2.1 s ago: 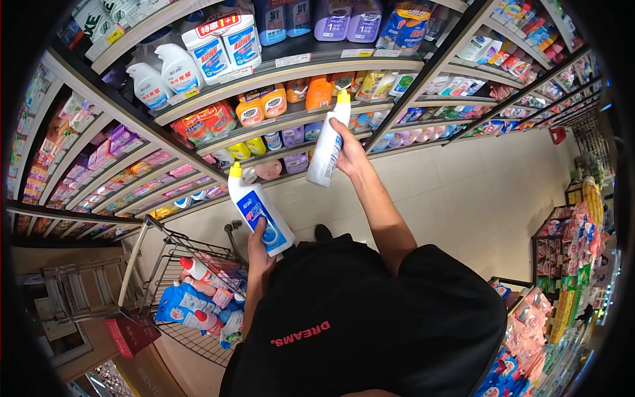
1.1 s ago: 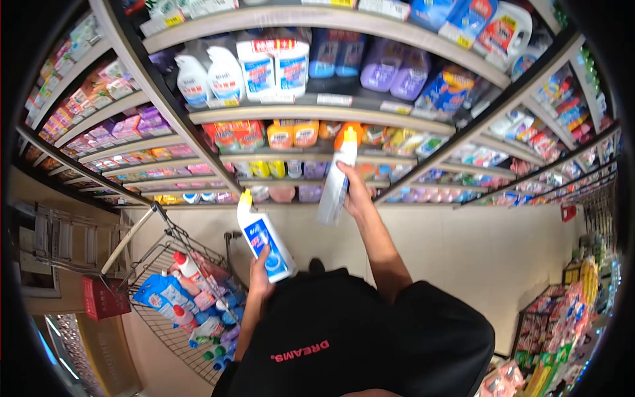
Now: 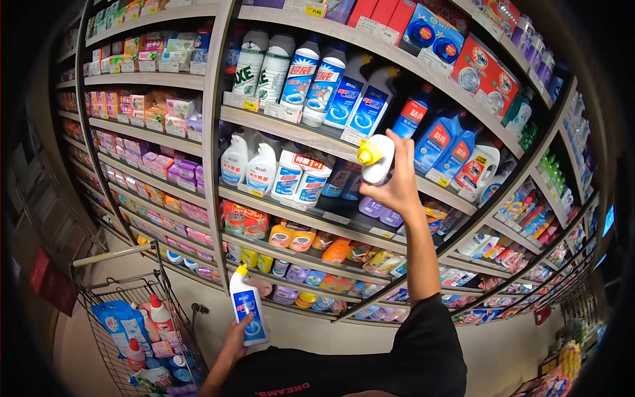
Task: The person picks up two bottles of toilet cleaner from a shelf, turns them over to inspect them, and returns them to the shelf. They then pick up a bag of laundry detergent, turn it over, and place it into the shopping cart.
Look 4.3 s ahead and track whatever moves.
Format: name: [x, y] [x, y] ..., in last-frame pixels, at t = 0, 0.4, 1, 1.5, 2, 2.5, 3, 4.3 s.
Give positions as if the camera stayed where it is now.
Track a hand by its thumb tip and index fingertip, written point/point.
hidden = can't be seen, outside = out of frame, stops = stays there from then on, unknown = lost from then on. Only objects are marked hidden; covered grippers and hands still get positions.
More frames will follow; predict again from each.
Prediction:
white toilet cleaner bottle with yellow cap: [247, 309] [241, 307] [236, 310] [236, 311] [233, 313] [232, 313] [232, 312] [322, 176]
white toilet cleaner bottle with yellow cap: [376, 159] [366, 112] [362, 105] [350, 97] [352, 100] [352, 100] [353, 94] [349, 174]
white toilet cleaner bottle with yellow cap: [370, 106] [370, 106] [370, 106] [370, 106] [370, 106] [371, 103] [372, 98] [382, 99]
left hand: [249, 315]/[253, 314] [242, 314]/[246, 314] [237, 316]/[241, 316] [239, 317]/[242, 317] [235, 319]/[240, 318] [233, 318]/[238, 319] [235, 319]/[238, 318] [312, 166]/[334, 160]
right hand: [366, 182]/[389, 132] [364, 132]/[369, 85] [368, 124]/[356, 92] [354, 97]/[360, 76] [378, 84]/[391, 83] [369, 100]/[386, 97] [372, 103]/[386, 90] [363, 109]/[386, 98]

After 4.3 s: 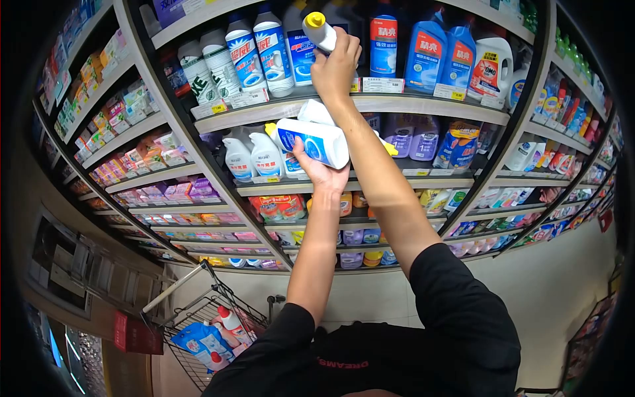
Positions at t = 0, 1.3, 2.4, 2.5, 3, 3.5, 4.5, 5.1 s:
white toilet cleaner bottle with yellow cap: [311, 143] [297, 159] [261, 262] [262, 266] [278, 278] [249, 299] [257, 315] [260, 315]
white toilet cleaner bottle with yellow cap: [342, 127] [335, 158] [293, 259] [294, 264] [307, 286] [334, 247] [308, 50] [308, 58]
white toilet cleaner bottle with yellow cap: [321, 35] [333, 35] [333, 55] stops
left hand: [293, 139]/[318, 120] [278, 158]/[299, 136] [247, 260]/[260, 240] [247, 264]/[266, 246] [265, 276]/[284, 266] [242, 303]/[267, 287] [268, 320]/[264, 316] [269, 318]/[264, 312]
right hand: [320, 54]/[335, 31] [326, 38]/[353, 21] [333, 104]/[343, 87] [326, 207]/[317, 199] [316, 292]/[311, 291] [336, 256]/[332, 234] [303, 50]/[320, 40] [332, 32]/[352, 19]

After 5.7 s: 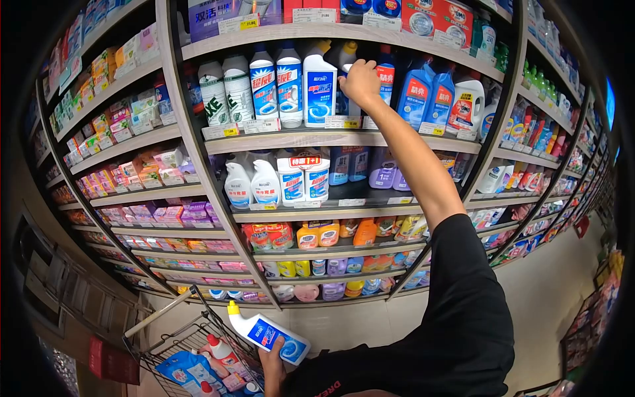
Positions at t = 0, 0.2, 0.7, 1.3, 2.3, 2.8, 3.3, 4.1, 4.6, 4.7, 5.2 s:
white toilet cleaner bottle with yellow cap: [270, 336] [269, 338] [266, 336] [279, 335] [299, 332] [299, 335] [309, 351] outside outside outside outside
white toilet cleaner bottle with yellow cap: [346, 87] [353, 80] [393, 105] [372, 248] [409, 270] [394, 282] [344, 295] [246, 352] [211, 369] [209, 370] [211, 360]
left hand: [281, 339]/[277, 336] [278, 339]/[275, 337] [275, 338]/[272, 335] [283, 336]/[282, 334] [304, 333]/[300, 331] [318, 335]/[310, 338] [311, 364]/[295, 361] outside outside outside outside
right hand: [340, 78]/[360, 68] [345, 80]/[367, 71] [376, 119]/[401, 101] [383, 235]/[384, 232] [427, 252]/[401, 255] [390, 263]/[371, 268] [338, 298]/[330, 283] [240, 357]/[234, 348] [205, 374]/[200, 367] [201, 374]/[198, 368] [200, 356]/[198, 351]

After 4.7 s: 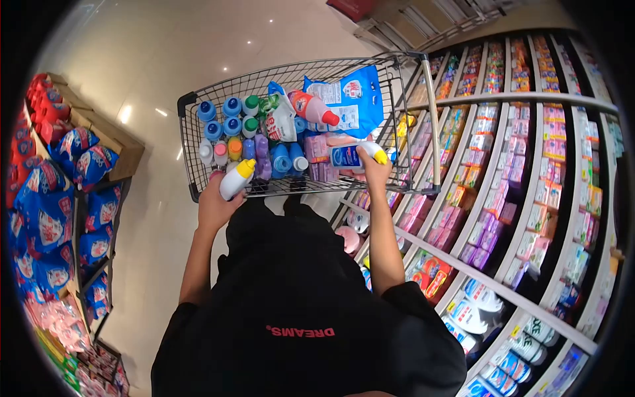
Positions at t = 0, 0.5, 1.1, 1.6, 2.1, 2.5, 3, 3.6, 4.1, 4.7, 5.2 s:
white toilet cleaner bottle with yellow cap: [236, 180] [254, 186] [310, 187] [317, 185] [315, 165] [347, 147] [281, 108] [281, 102] [246, 120] stops
left hand: [243, 195]/[229, 177] [259, 199]/[245, 183] [294, 198]/[294, 178] [299, 191]/[302, 173] [297, 184]/[288, 166] [266, 191]/[256, 186] [267, 193]/[262, 190] [267, 191]/[262, 189] [267, 192]/[260, 189] [269, 196]/[260, 195] [277, 197]/[268, 199]
right hand: [359, 149]/[365, 146] [367, 142]/[371, 141] [377, 150]/[389, 146] [333, 194]/[331, 178] [336, 164]/[341, 160] [360, 145]/[361, 151] [305, 98]/[303, 111] [309, 96]/[305, 93] [417, 131]/[421, 126] [430, 152]/[437, 150] [429, 136]/[436, 133]

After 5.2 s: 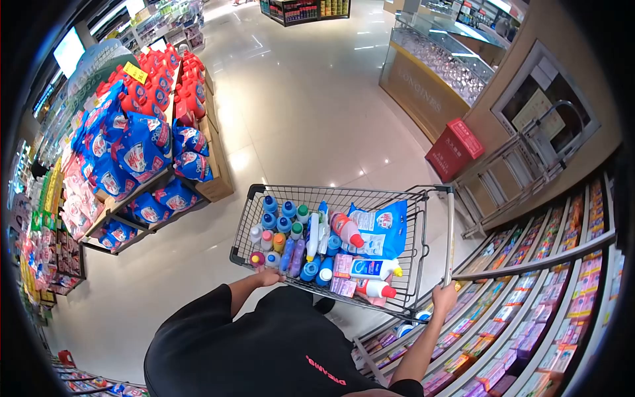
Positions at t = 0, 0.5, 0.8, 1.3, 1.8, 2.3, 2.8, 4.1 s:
wire shopping cart with groceries: [335, 243] [329, 230] [327, 220] [319, 210] [311, 206] [290, 202] [264, 200] [247, 166]
left hand: [287, 279]/[281, 278] [287, 269]/[282, 269] [287, 259]/[284, 262] [285, 251]/[284, 254] [279, 247]/[278, 252] [259, 244]/[256, 252] [233, 241]/[223, 246] [289, 167]/[289, 175]
right hand: [440, 287]/[449, 286] [438, 251]/[449, 249] [436, 227]/[447, 225] [426, 200]/[438, 194] [410, 180]/[424, 172] [385, 177]/[400, 166] [361, 186]/[368, 182] [372, 157]/[375, 160]

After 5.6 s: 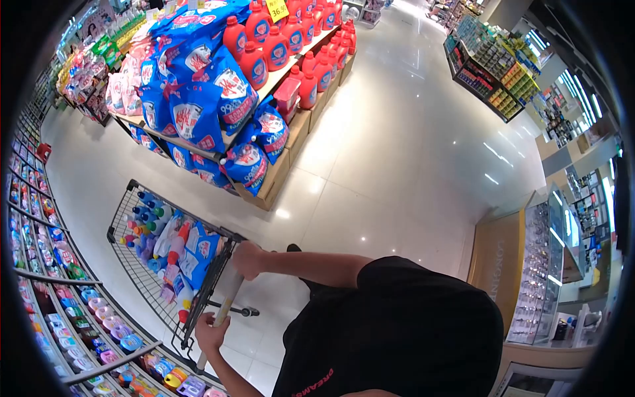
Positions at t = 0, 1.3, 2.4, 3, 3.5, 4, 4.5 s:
wire shopping cart with groceries: [174, 258] [107, 222] [79, 216] [70, 209] [62, 210] [56, 207] [55, 201]
left hand: [227, 320]/[212, 317] [137, 279]/[129, 281] [92, 265]/[84, 260] [81, 252]/[75, 249] [71, 247]/[67, 245] [63, 242]/[59, 239] [59, 236]/[55, 232]
right hand: [250, 271]/[249, 267] [155, 241]/[156, 237] [107, 236]/[109, 234] [93, 218]/[95, 216] [83, 214]/[84, 214] [73, 213]/[75, 212] [70, 210]/[71, 208]

